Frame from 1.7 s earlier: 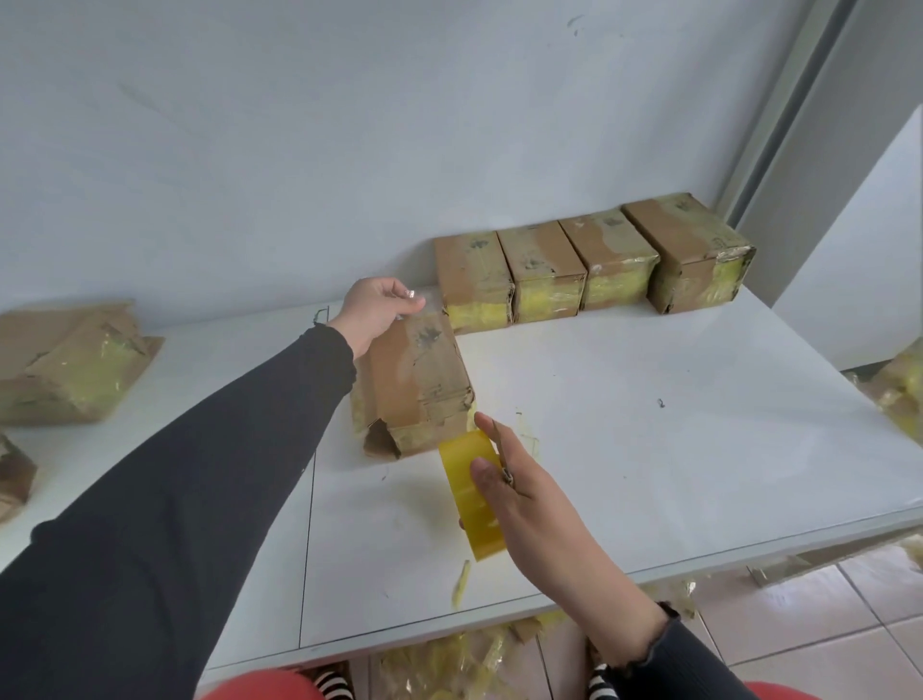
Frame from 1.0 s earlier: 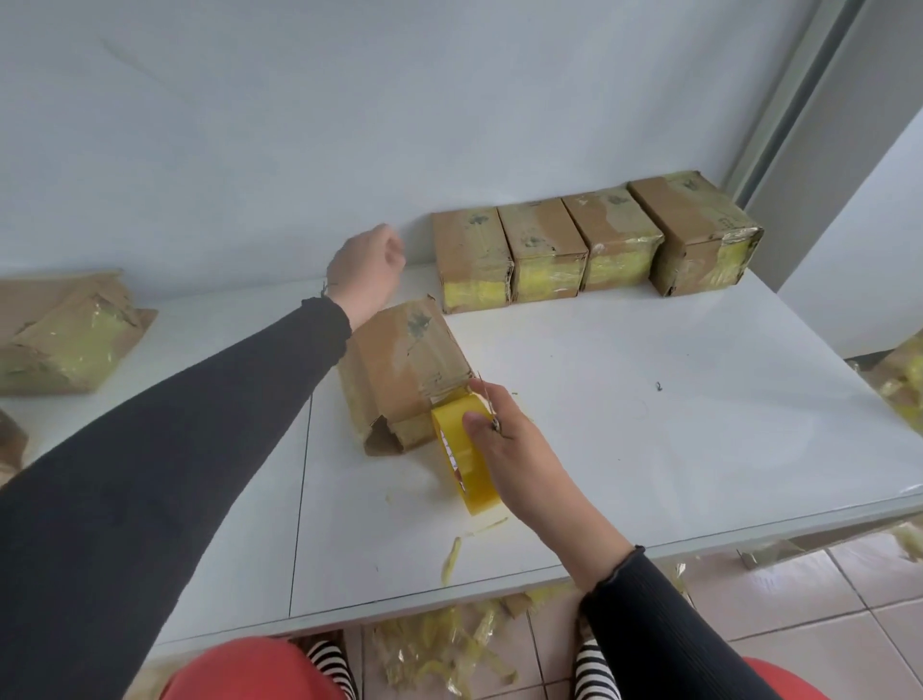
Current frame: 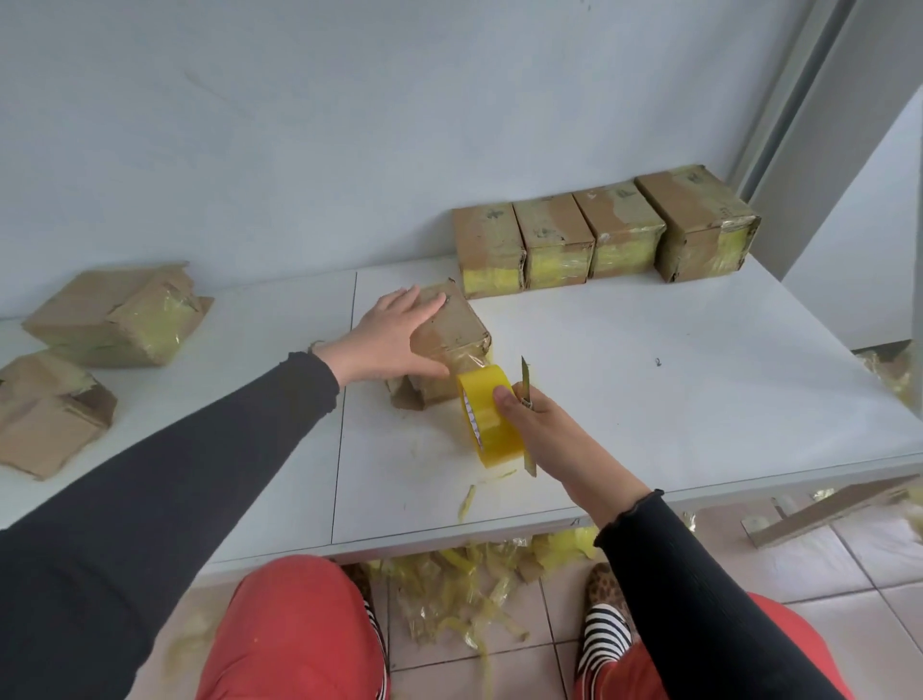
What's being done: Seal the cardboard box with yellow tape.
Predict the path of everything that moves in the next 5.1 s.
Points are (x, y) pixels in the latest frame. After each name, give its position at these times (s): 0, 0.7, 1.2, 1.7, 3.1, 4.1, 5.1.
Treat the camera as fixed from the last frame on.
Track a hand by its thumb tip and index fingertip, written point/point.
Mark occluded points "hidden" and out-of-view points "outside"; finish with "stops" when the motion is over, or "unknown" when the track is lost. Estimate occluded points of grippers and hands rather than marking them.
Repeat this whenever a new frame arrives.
small cardboard box with white label: (440, 346) (424, 362) (425, 362) (396, 365) (428, 343) stops
yellow tape roll: (490, 414) (410, 275) (493, 456) (436, 358) (447, 449) (414, 454) (404, 447)
utility knife blade with taped handle: (528, 416) (458, 303) (534, 463) (488, 362) (475, 458) (473, 407) (451, 346)
left hand: (450, 376)/(440, 293) (455, 353)/(425, 287) (449, 367)/(434, 278) (416, 329)/(421, 299) (518, 334)/(465, 280) (444, 388)/(454, 395) (445, 384)/(446, 392)
right hand: (494, 378)/(509, 415) (457, 260)/(436, 283) (521, 409)/(527, 441) (473, 340)/(455, 342) (471, 419)/(458, 432) (481, 386)/(499, 400) (476, 348)/(488, 339)

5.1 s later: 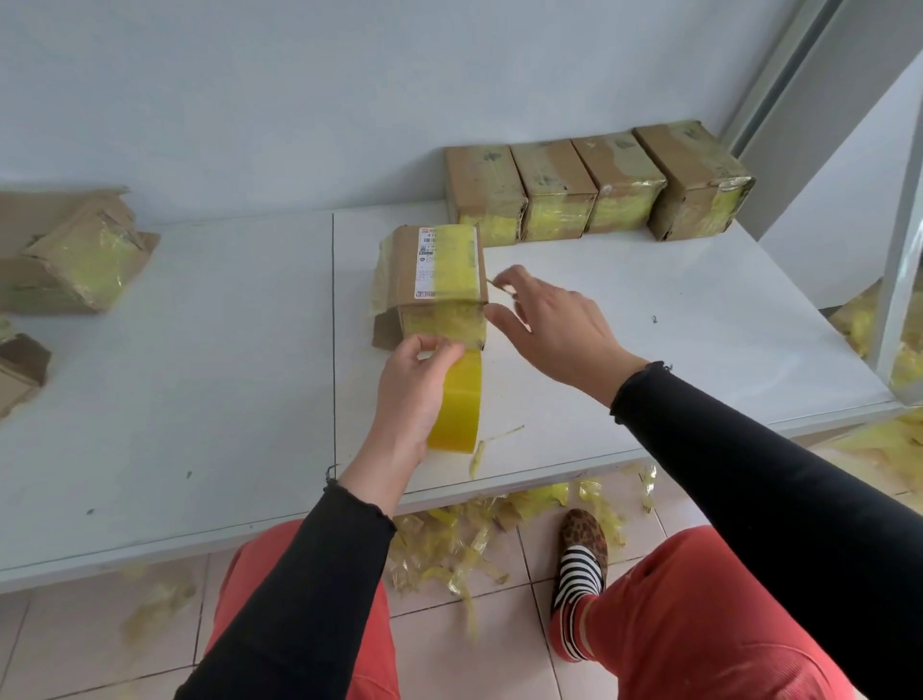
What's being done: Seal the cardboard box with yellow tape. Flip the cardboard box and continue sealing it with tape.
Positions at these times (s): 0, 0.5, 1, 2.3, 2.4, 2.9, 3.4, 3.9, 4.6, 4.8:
small cardboard box with white label: (431, 286) (431, 286) (431, 286) (442, 287) (442, 287) (446, 337) (446, 363) (438, 354) (428, 295) (412, 298)
yellow tape roll: (456, 403) (472, 420) (518, 419) (592, 395) stops
utility knife blade with taped handle: (508, 292) (528, 284) (553, 347) (645, 355) stops
left hand: (464, 337)/(458, 346) (490, 370)/(488, 360) (528, 383)/(517, 362) (457, 311)/(463, 260) (454, 318)/(463, 265) (474, 333)/(451, 279) (428, 318)/(427, 273) (411, 320)/(415, 318) (299, 236)/(331, 240) (366, 270)/(403, 279)
right hand: (493, 299)/(500, 291) (532, 289)/(499, 272) (526, 348)/(530, 354) (467, 311)/(467, 287) (471, 319)/(471, 292) (513, 306)/(483, 299) (447, 313)/(456, 269) (465, 284)/(487, 287) (477, 274)/(465, 296) (465, 308)/(444, 331)

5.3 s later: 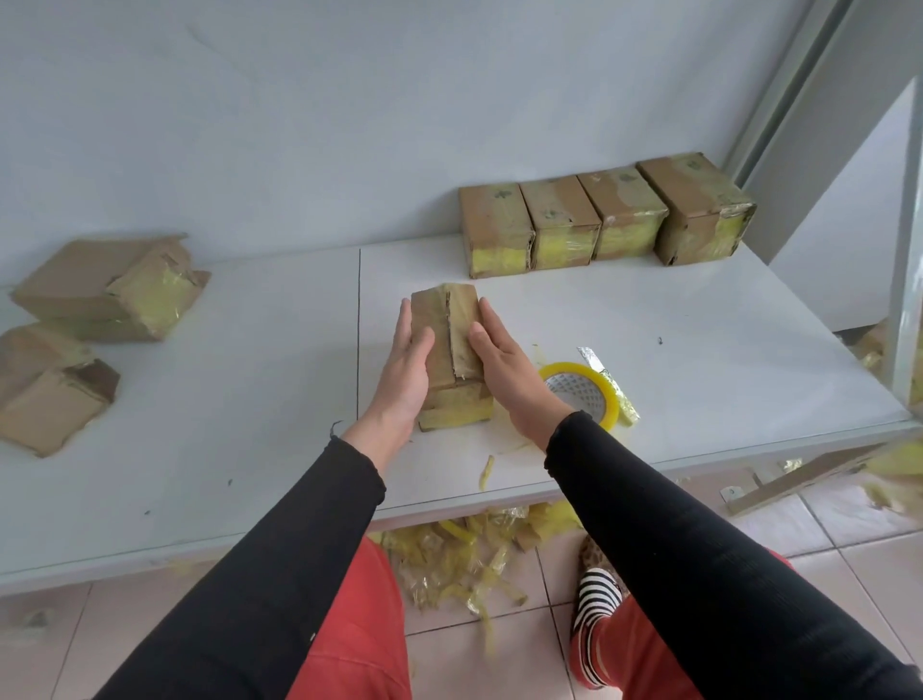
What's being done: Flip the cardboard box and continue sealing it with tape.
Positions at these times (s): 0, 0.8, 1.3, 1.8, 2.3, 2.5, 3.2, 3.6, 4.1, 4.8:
yellow tape roll: (575, 400) (575, 400) (575, 400) (625, 447) (615, 451) (616, 487) (643, 578) (596, 573) (583, 576) (531, 435)
utility knife blade with taped handle: (610, 385) (610, 385) (610, 385) (616, 390) (584, 364) (559, 371) (584, 430) (608, 485) (558, 498) (542, 418)
left hand: (429, 327)/(407, 296) (423, 322)/(403, 298) (438, 329)/(421, 298) (590, 400)/(580, 345) (606, 399)/(579, 375) (593, 400)/(567, 393) (479, 349)/(494, 353) (473, 361)/(476, 369) (474, 340)/(473, 347) (439, 216)/(440, 218)
right hand: (475, 324)/(484, 301) (472, 327)/(482, 305) (469, 325)/(481, 304) (612, 380)/(609, 381) (596, 362)/(595, 378) (572, 372)/(567, 378) (530, 415)/(512, 406) (521, 482)/(519, 452) (499, 460)/(502, 479) (506, 403)/(490, 422)

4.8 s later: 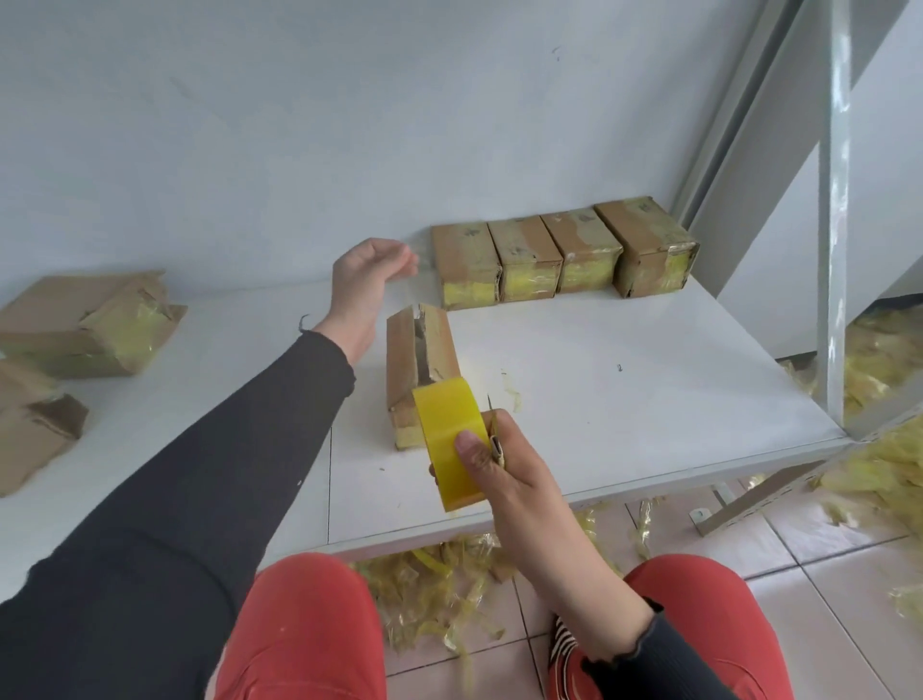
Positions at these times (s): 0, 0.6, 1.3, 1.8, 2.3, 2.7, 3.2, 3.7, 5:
small cardboard box with white label: (421, 367) (421, 367) (421, 367) (421, 367) (428, 389) (429, 391) (432, 375) (427, 369) (435, 366)
yellow tape roll: (453, 443) (452, 451) (449, 464) (452, 464) (451, 461) (457, 481) (484, 391) (422, 298) (457, 429)
utility knife blade with taped handle: (495, 439) (476, 422) (472, 454) (477, 453) (485, 462) (489, 466) (544, 383) (475, 314) (497, 412)
left hand: (409, 255)/(410, 257) (406, 290)/(409, 298) (414, 349)/(418, 351) (386, 296)/(394, 296) (477, 361)/(428, 312) (459, 354)/(432, 327) (440, 357)/(435, 344) (391, 317)/(413, 312) (482, 347)/(429, 288)
right hand: (466, 427)/(454, 446) (455, 414)/(456, 445) (458, 440)/(471, 446) (464, 445)/(479, 444) (454, 437)/(462, 472) (461, 442)/(463, 473) (518, 357)/(481, 384) (443, 298)/(434, 322) (478, 398)/(479, 436)

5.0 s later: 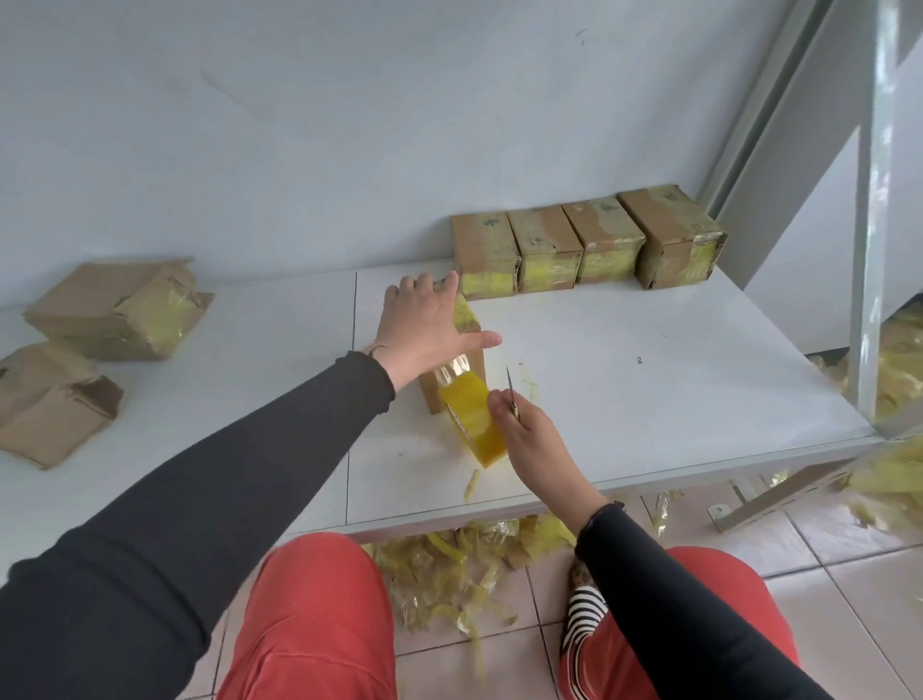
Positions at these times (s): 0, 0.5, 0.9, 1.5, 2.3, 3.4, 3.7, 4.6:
small cardboard box with white label: (451, 354) (466, 390) (464, 400) (481, 393) (484, 391) (453, 363) (459, 351) (455, 343)
yellow tape roll: (473, 417) (475, 338) (477, 356) (531, 472) (532, 469) (468, 310) (502, 438) (452, 443)
utility knife blade with taped handle: (512, 400) (524, 333) (521, 327) (561, 428) (564, 419) (515, 277) (530, 400) (474, 424)
left hand: (498, 337)/(447, 277) (462, 313)/(450, 327) (466, 337)/(449, 352) (500, 317)/(454, 342) (532, 402)/(488, 334) (444, 284)/(444, 312) (448, 286)/(450, 310) (500, 316)/(467, 276)
right hand: (494, 387)/(494, 424) (487, 325)/(476, 348) (486, 314)/(489, 358) (531, 424)/(564, 465) (529, 415)/(545, 461) (485, 285)/(466, 302) (508, 399)/(520, 434) (456, 418)/(463, 442)

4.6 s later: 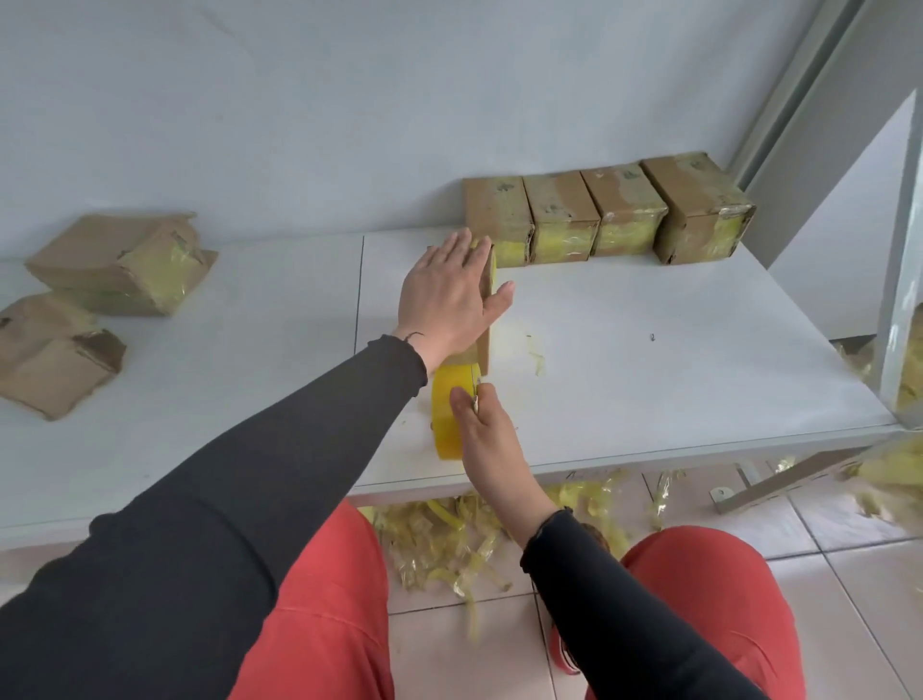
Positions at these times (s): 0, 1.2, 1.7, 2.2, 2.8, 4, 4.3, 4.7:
yellow tape roll: (454, 411) (464, 414) (460, 408) (469, 436) (536, 421) (599, 378) stops
utility knife blade with taped handle: (477, 393) (471, 349) (510, 329) (511, 297) (548, 343) (641, 374) stops
left hand: (509, 283)/(477, 241) (462, 363)/(462, 365) (459, 361)/(460, 360) (482, 394)/(487, 389) (559, 388)/(555, 373) (494, 348)/(508, 328) (453, 309)/(458, 269) (454, 335)/(449, 282)
right hand: (459, 386)/(465, 410) (482, 346)/(507, 362) (513, 328)/(531, 337) (529, 313)/(503, 280) (569, 364)/(546, 338) (537, 315)/(533, 293) (476, 311)/(482, 279) (467, 337)/(481, 293)

